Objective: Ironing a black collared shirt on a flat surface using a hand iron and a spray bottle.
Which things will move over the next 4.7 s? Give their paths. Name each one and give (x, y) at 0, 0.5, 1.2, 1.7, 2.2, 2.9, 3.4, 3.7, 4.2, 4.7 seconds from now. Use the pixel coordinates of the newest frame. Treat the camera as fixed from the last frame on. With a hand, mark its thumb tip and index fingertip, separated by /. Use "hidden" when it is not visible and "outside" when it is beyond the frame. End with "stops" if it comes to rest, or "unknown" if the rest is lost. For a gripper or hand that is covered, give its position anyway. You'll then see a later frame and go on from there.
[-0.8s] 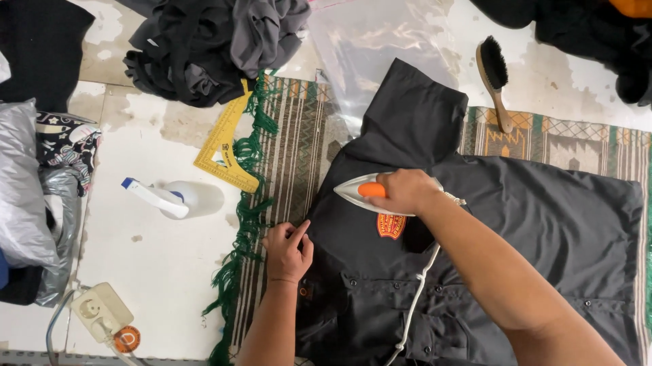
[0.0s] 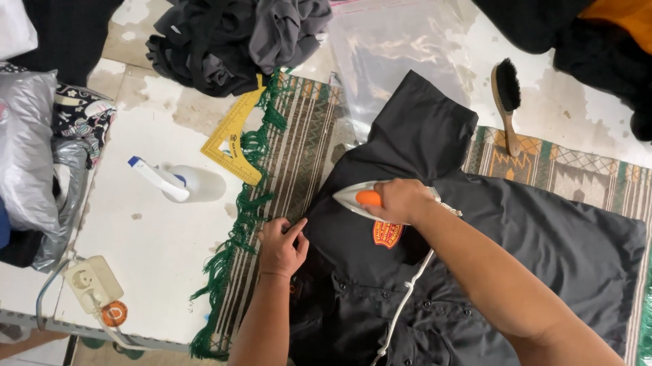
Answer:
white hand iron with orange handle: (377, 201) (373, 195) (404, 242) (434, 290) (452, 298) (458, 316) (370, 251) (364, 214) (360, 217) (356, 221)
white spray bottle with blue nozzle: (173, 183) (173, 183) (173, 183) (209, 199) (312, 275) (314, 264) (169, 226) (165, 216) stops
left hand: (298, 232)/(306, 222) (298, 232)/(306, 221) (242, 214)/(214, 222) (218, 193)/(211, 180) (328, 259)/(329, 255) (332, 249)/(332, 243) (181, 215)/(161, 209) (200, 228)/(135, 212) (321, 262)/(307, 228) (308, 257)/(296, 226)
right hand: (364, 204)/(381, 196) (362, 191)/(380, 190) (406, 233)/(414, 243) (450, 289)/(443, 306) (465, 298)/(461, 316) (471, 313)/(467, 332) (360, 241)/(373, 239) (352, 199)/(372, 201) (348, 205)/(367, 207) (347, 210)/(364, 213)

